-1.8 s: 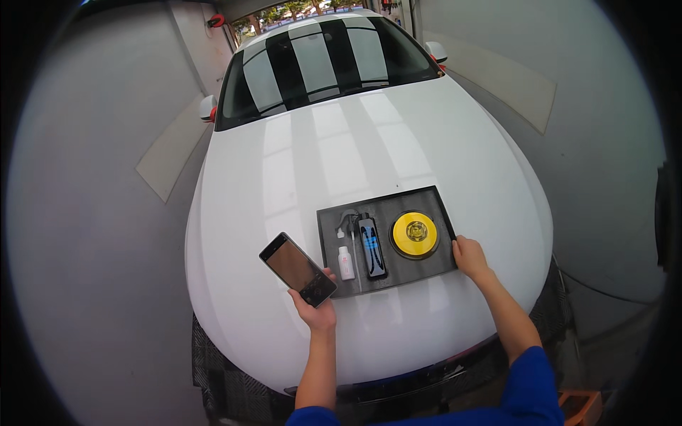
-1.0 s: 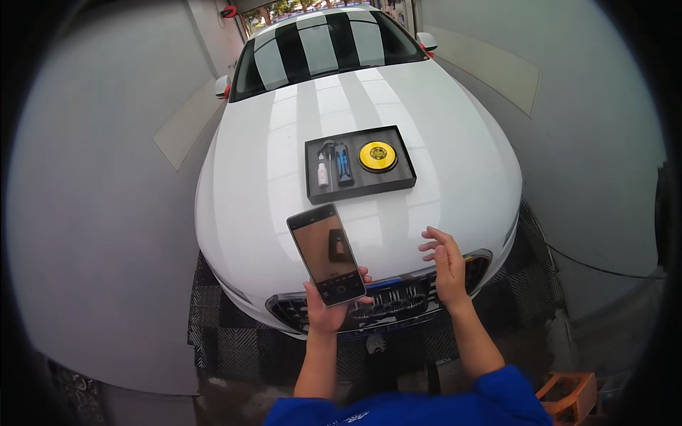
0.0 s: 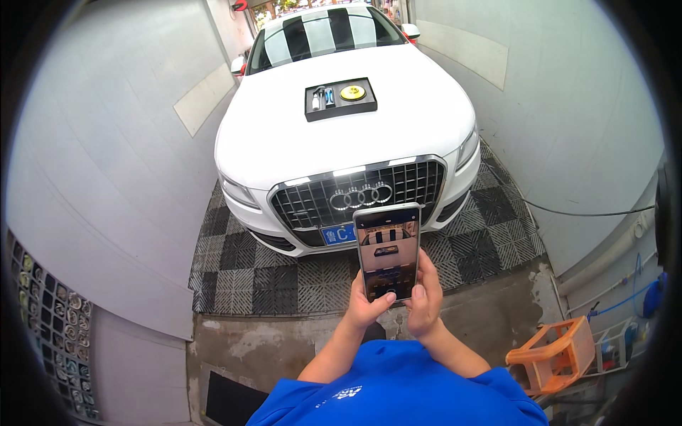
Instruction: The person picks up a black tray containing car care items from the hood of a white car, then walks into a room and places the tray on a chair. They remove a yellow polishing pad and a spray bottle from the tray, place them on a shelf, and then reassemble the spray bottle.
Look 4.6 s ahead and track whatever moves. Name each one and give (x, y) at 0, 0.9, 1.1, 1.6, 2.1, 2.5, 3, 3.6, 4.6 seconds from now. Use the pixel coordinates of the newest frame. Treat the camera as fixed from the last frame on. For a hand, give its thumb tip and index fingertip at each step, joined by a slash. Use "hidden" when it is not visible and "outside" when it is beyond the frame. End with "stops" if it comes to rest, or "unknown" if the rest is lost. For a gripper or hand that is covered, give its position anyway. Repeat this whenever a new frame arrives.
smartphone: (389, 253) (384, 263) (383, 262) (383, 261) (382, 262) (382, 261) (383, 253) (396, 226) (436, 239)
left hand: (392, 296)/(386, 256) (387, 306)/(382, 264) (388, 305)/(381, 263) (388, 303)/(382, 263) (388, 303)/(380, 264) (388, 303)/(379, 263) (389, 305)/(384, 258) (391, 259)/(408, 235) (306, 116)/(302, 122)
right hand: (418, 284)/(415, 245) (411, 298)/(413, 255) (411, 296)/(412, 254) (410, 294)/(412, 253) (409, 294)/(410, 253) (409, 293)/(411, 253) (411, 286)/(410, 246) (424, 225)/(391, 222) (431, 235)/(432, 240)

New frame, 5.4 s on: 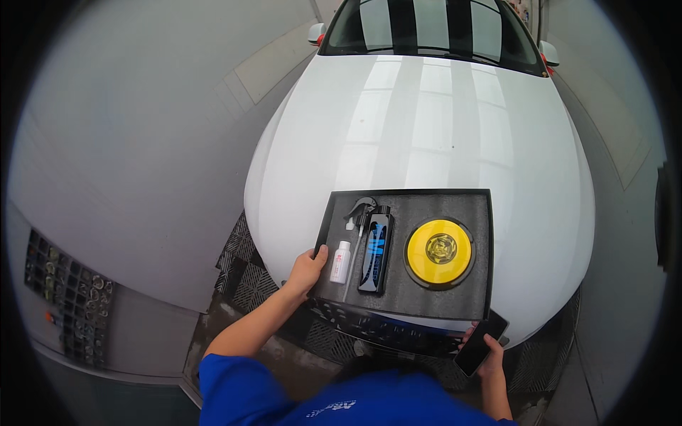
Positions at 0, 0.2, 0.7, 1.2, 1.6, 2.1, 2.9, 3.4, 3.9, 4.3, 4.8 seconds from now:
black foam-lined tray: (405, 253) (372, 288) (316, 295) (263, 315) (202, 313) (148, 348) (127, 378) (124, 383) (127, 397) (137, 399) (125, 421)
smartphone: (481, 343) (495, 243) (298, 248) (236, 321) (195, 332) (277, 412) hidden hidden hidden hidden hidden
round yellow and black tin: (439, 251) (423, 292) (356, 277) (299, 283) (228, 278) (161, 326) (125, 360) (123, 364) (122, 380) (132, 383) (117, 407)
black bottle with blue lettering: (376, 251) (347, 295) (323, 311) (288, 318) (232, 310) (171, 348) (133, 380) (131, 382) (132, 395) (142, 397) (124, 421)
black spray trigger with tube: (362, 214) (325, 248) (290, 293) (259, 313) (212, 310) (160, 344) (126, 380) (127, 385) (129, 399) (138, 401) outside
frosted glass door: hidden (95, 374) (95, 374) (95, 374) (95, 374) (95, 374) (95, 374) (94, 415) hidden (101, 411) (95, 384)
left hand: (328, 245)/(331, 256) (305, 300)/(305, 298) (300, 341)/(293, 342) (264, 359)/(272, 350) (188, 334)/(189, 318) (279, 403)/(283, 403) (229, 418)/(235, 418) outside unknown
right hand: (487, 336)/(476, 328) (482, 259)/(468, 255) (301, 264)/(302, 264) (255, 324)/(263, 333) (205, 327)/(216, 337) (149, 352)/(166, 367) (134, 391)/(143, 400) (135, 394)/(141, 400) (136, 408)/(145, 414) (145, 409)/(153, 414) outside

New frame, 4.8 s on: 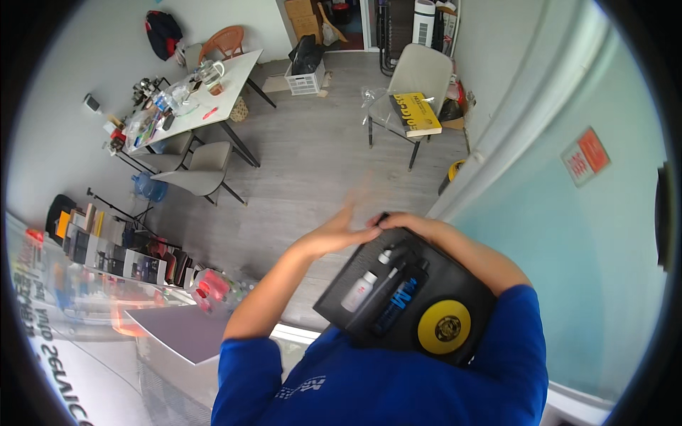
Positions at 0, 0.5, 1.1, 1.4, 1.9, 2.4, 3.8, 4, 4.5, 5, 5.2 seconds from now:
black foam-lined tray: (407, 293) (286, 200) (193, 175) (186, 161) (181, 152) (178, 159) (181, 159) (178, 156) (185, 168) stops
round yellow and black tin: (444, 326) (319, 190) (209, 151) (201, 135) (203, 127) (201, 132) (195, 127) (189, 129) (196, 124) stops
black bottle with blue lettering: (396, 304) (272, 212) (192, 182) (188, 163) (185, 151) (181, 157) (183, 160) (181, 159) (183, 179) stops
black spray trigger with tube: (401, 259) (252, 187) (177, 183) (175, 167) (174, 154) (170, 159) (171, 165) (170, 164) (166, 193) stops
left hand: (381, 231)/(370, 199) (234, 223)/(241, 208) (170, 207)/(172, 206) (171, 191)/(168, 195) (171, 178)/(167, 181) (169, 183)/(167, 187) (170, 190)/(168, 193) (168, 189)/(164, 193) (165, 204)/(167, 210) stops
right hand: (381, 225)/(369, 229) (259, 148)/(255, 143) (209, 155)/(201, 153) (199, 137)/(195, 136) (204, 125)/(197, 126) (200, 132)/(194, 134) (199, 116)/(192, 120) (199, 124)/(181, 120) (206, 117)/(192, 117) stops

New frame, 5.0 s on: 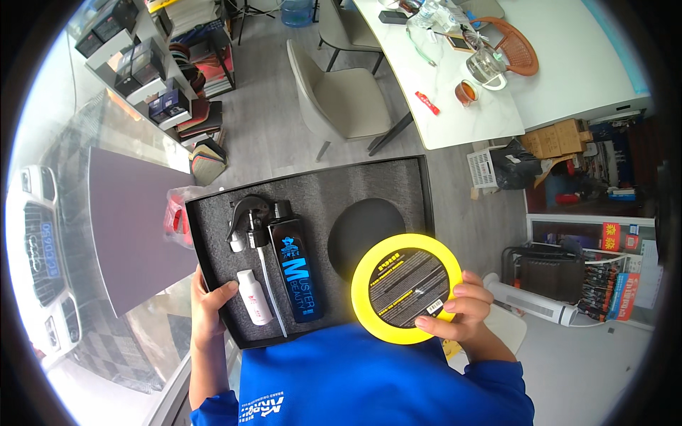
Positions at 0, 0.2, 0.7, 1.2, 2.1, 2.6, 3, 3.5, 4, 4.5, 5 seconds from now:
round yellow and black tin: (407, 289) (405, 291) (405, 293) (406, 287) (409, 279) (409, 277) (409, 278) (430, 237) (413, 231) (456, 249) (403, 244)
black spray trigger with tube: (253, 222) (250, 223) (256, 224) (257, 221) (261, 216) (262, 216) (263, 218) (264, 221) (261, 222) (267, 219) (268, 224)
left hand: (234, 288)/(228, 251) (234, 292)/(228, 254) (237, 293)/(231, 257) (239, 291)/(232, 255) (242, 288)/(235, 250) (244, 286)/(237, 249) (245, 287)/(237, 250) (246, 289)/(239, 252) (246, 291)/(240, 256) (250, 290)/(244, 255) (253, 290)/(249, 256)
right hand: (418, 311)/(419, 330) (416, 308)/(417, 328) (414, 314)/(417, 334) (417, 311)/(427, 328) (417, 306)/(425, 327) (417, 307)/(425, 326) (417, 307)/(424, 326) (439, 275)/(465, 249) (456, 219)/(429, 210) (435, 226)/(421, 223) (437, 222)/(421, 203)

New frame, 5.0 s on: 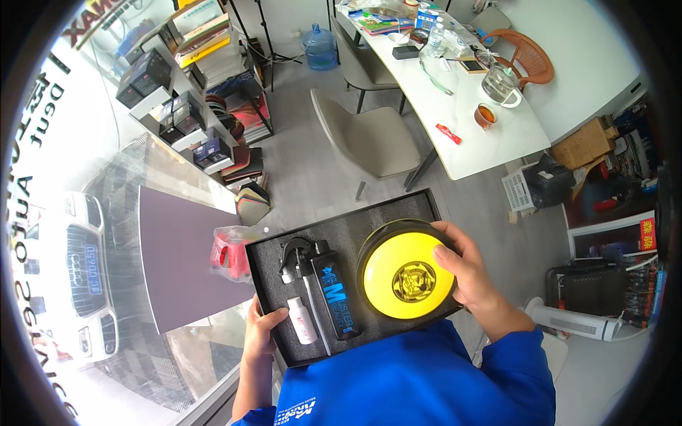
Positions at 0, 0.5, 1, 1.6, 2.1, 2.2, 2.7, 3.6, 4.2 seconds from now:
black foam-lined tray: (350, 277) (365, 271) (290, 267) (220, 230) (190, 234) (187, 232) (181, 235) (192, 274) (187, 298)
round yellow and black tin: (408, 271) (474, 355) (336, 140) (259, 87) (252, 38) (248, 23) (244, 9) (261, 94) (218, 132)
black bottle with blue lettering: (335, 294) (349, 288) (286, 291) (217, 252) (197, 259) (197, 251) hidden hidden hidden
black spray trigger with tube: (299, 258) (312, 254) (246, 284) (189, 258) (178, 269) hidden hidden hidden hidden
left hand: (284, 313)/(283, 285) (300, 310)/(294, 286) (262, 326)/(258, 310) (208, 285)/(212, 277) (198, 248)/(201, 246) (198, 232)/(201, 232) (206, 224)/(208, 226) (209, 297)/(211, 298) (204, 327)/(206, 327)
right hand: (435, 249)/(425, 233) (531, 357)/(487, 285) (395, 156)/(375, 153) (297, 107)/(299, 105) (277, 53)/(276, 56) (271, 36)/(270, 40) (267, 19)/(267, 24) (272, 111)/(275, 111) (220, 145)/(224, 145)

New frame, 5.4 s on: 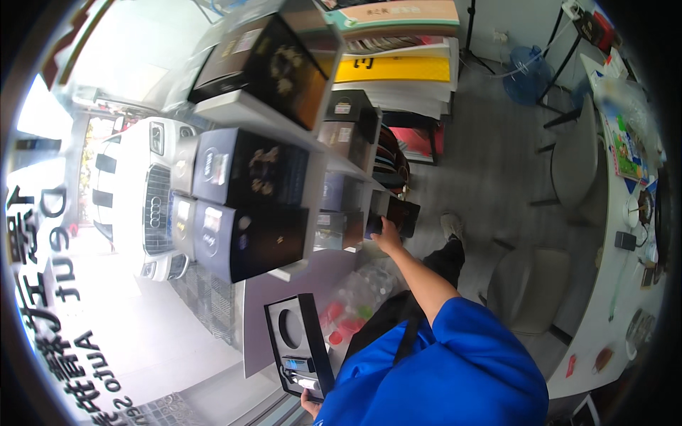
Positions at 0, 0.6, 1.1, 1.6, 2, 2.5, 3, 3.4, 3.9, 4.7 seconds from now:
black foam-lined tray: (298, 346) (335, 341) (337, 354) (374, 408) outside outside outside outside outside outside
black bottle with blue lettering: (297, 364) (339, 359) (336, 366) (364, 414) outside outside outside outside outside outside
black spray trigger with tube: hidden (313, 365) (305, 364) (331, 397) (339, 411) outside outside outside outside outside
left hand: (305, 392)/(306, 387) (333, 388)/(329, 379) (323, 392)/(320, 380) (330, 423)/(332, 406) outside/(332, 415) outside/(339, 425) outside outside outside outside
right hand: (372, 234)/(383, 214) (410, 223)/(410, 207) (424, 260)/(423, 245) outside/(384, 423) outside outside outside outside outside outside

